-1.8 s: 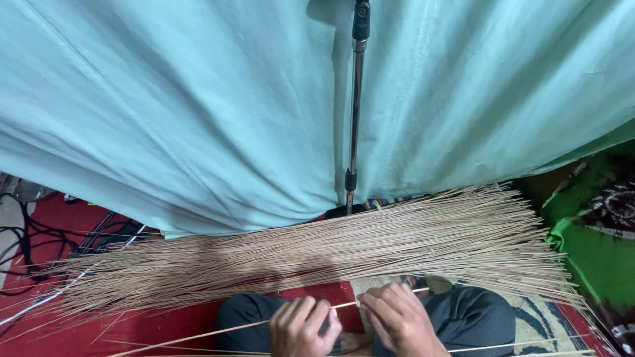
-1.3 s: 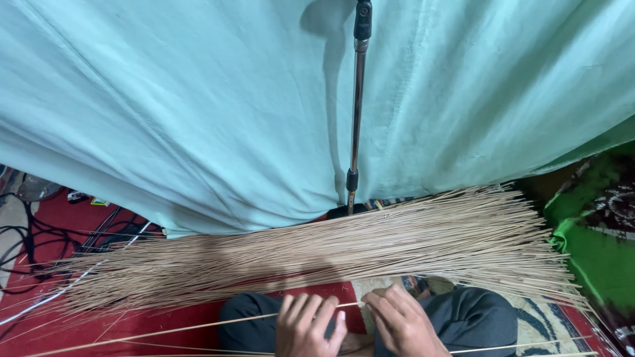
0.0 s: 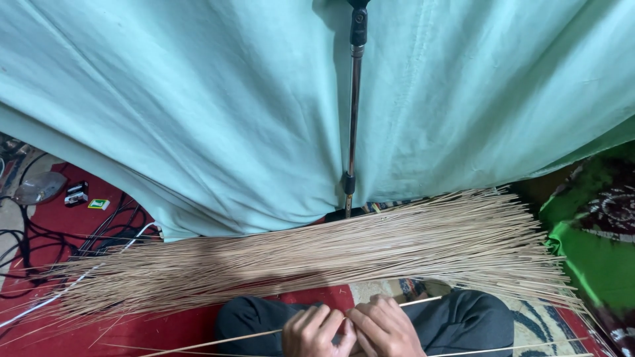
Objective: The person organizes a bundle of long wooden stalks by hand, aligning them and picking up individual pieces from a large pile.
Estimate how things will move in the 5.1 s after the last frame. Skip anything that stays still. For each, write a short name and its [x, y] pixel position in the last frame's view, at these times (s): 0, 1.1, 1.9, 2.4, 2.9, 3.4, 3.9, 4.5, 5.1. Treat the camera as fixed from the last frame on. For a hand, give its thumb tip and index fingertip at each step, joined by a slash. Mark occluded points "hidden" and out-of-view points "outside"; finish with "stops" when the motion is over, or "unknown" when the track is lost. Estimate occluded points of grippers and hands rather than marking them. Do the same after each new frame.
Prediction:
single thin wooden stalk: [268, 332] [280, 332] [317, 323] [323, 332] [343, 320] [343, 333] [353, 317] [363, 335] [368, 319]
left hand: [344, 314]/[335, 329] [352, 319]/[339, 335] [323, 319]/[313, 333] [361, 325]/[346, 340] [323, 319]/[319, 328] [353, 329]/[342, 342] [316, 319]/[315, 323] [347, 331]/[340, 340] [300, 318]/[300, 322]
right hand: [351, 328]/[350, 311] [359, 329]/[359, 317] [411, 308]/[411, 303] [364, 332]/[366, 325] [399, 316]/[400, 311] [359, 333]/[358, 329] [391, 319]/[393, 316] [354, 336]/[353, 335] [385, 324]/[384, 321]

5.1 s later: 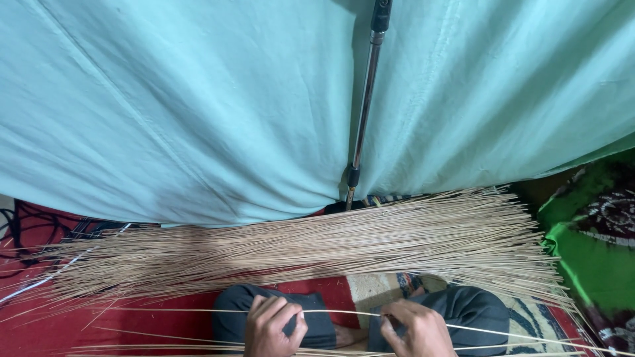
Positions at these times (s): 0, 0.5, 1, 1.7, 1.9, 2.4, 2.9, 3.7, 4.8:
single thin wooden stalk: [367, 313] [388, 332] [388, 331] [387, 335] [386, 342] [356, 320] [344, 327] [324, 315] [326, 328]
left hand: [299, 311]/[299, 314] [312, 320]/[310, 326] [253, 306]/[257, 309] [228, 313]/[233, 314] [282, 325]/[287, 324] [273, 318]/[277, 320] [327, 326]/[328, 324] [276, 314]/[278, 316] [331, 328]/[334, 328]
right hand: [383, 319]/[382, 316] [325, 327]/[330, 327] [324, 324]/[332, 325] [341, 329]/[341, 329] [330, 334]/[329, 335] [364, 324]/[364, 324] [355, 331]/[352, 328] [402, 323]/[398, 322] [380, 328]/[378, 322]

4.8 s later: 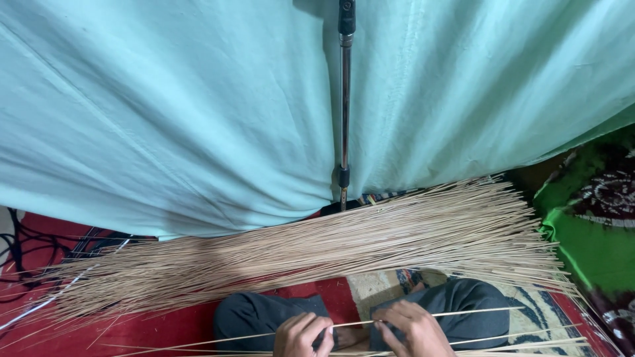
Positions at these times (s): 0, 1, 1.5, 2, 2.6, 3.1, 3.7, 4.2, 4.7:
single thin wooden stalk: [322, 327] [314, 332] [311, 333] [309, 329] [310, 326] [309, 325] [314, 331] [314, 335] [318, 341]
left hand: [327, 327]/[329, 327] [309, 331]/[307, 335] [297, 335]/[295, 338] [277, 331]/[280, 330] [283, 330]/[288, 327] [280, 328]/[286, 328] [286, 336]/[295, 334] outside/[303, 337] outside/[307, 346]
right hand: [377, 324]/[374, 318] [425, 333]/[424, 329] [470, 335]/[478, 342] [492, 333]/[504, 344] [510, 325]/[520, 320] [513, 324]/[535, 325] [528, 323]/[528, 312] [526, 320]/[518, 313] [527, 323]/[519, 317]

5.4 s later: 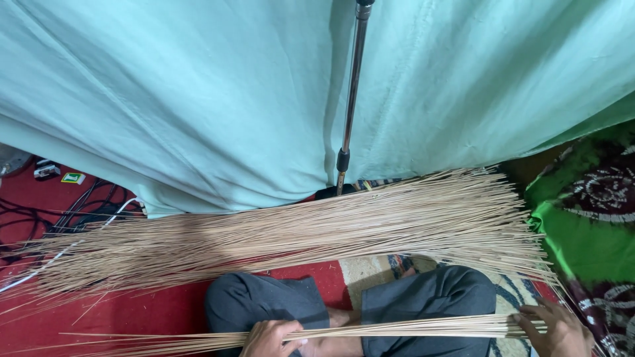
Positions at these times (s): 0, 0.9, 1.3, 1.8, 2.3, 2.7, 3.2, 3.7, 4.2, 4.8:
small bundle of wooden stalks: [322, 333] [317, 335] [318, 334] [317, 336] [327, 335] [326, 334] [326, 317] [338, 329] [348, 325] [342, 322]
left hand: [304, 341]/[302, 331] [304, 342]/[302, 335] [304, 341]/[301, 334] [309, 342]/[302, 338] [320, 337]/[303, 341] [322, 340]/[301, 339] [291, 325]/[273, 323] [313, 333]/[289, 337] [284, 326]/[260, 325] [246, 317]/[224, 329]
right hand: [516, 321]/[520, 308] [542, 301]/[548, 301] [553, 301]/[548, 308] [552, 300]/[545, 310] outside/[365, 305] [343, 344]/[353, 337] [366, 326]/[379, 321] [332, 344]/[326, 316] [331, 334]/[329, 314] [348, 332]/[363, 323]

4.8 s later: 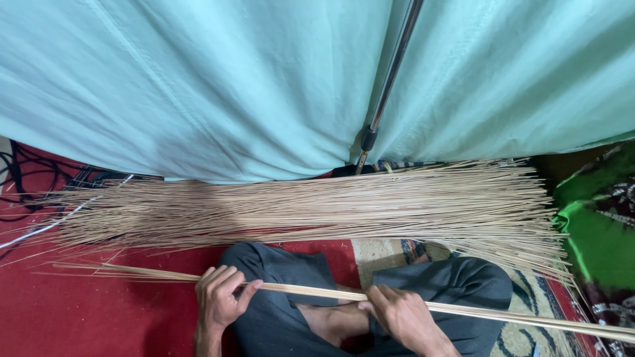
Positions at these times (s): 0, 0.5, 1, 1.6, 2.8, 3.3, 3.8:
small bundle of wooden stalks: [357, 297] [339, 298] [325, 294] [294, 290] [257, 292] [247, 296] [246, 293]
left hand: [262, 282]/[239, 291] [333, 299]/[315, 300] [315, 293]/[295, 299] [334, 293]/[318, 293] [332, 296]/[317, 295] [345, 296]/[327, 295] [330, 290]/[311, 292]
right hand: [360, 306]/[375, 300] [344, 306]/[354, 298] [354, 302]/[369, 299] [358, 298]/[377, 292] [368, 301]/[387, 295] [383, 301]/[400, 294] [500, 260]/[457, 256]

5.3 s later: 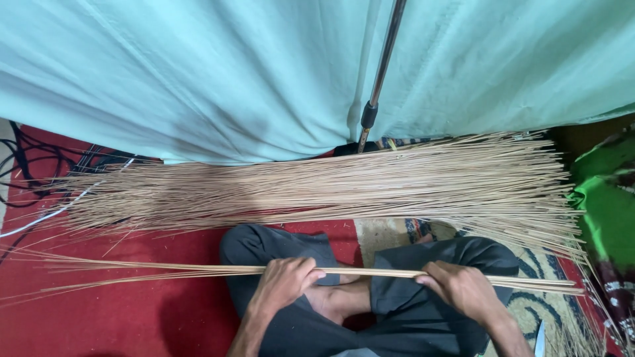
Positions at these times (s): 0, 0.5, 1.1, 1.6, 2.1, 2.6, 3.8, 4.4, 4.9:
small bundle of wooden stalks: [308, 270] [350, 282] [346, 287] [348, 288] [356, 291] stops
left hand: [323, 273]/[305, 274] [356, 285]/[339, 283] [302, 288]/[277, 294] [272, 289]/[267, 294] [317, 304]/[322, 278] [333, 300]/[330, 296] [321, 226]/[319, 225] [310, 202]/[311, 201] [310, 204]/[310, 201]
right hand: [419, 283]/[430, 278] [367, 294]/[380, 285] [389, 292]/[401, 291] [392, 293]/[403, 292] [394, 297]/[395, 291] [379, 298]/[392, 295] [373, 263]/[377, 240] [354, 203]/[346, 188] [367, 202]/[356, 188]

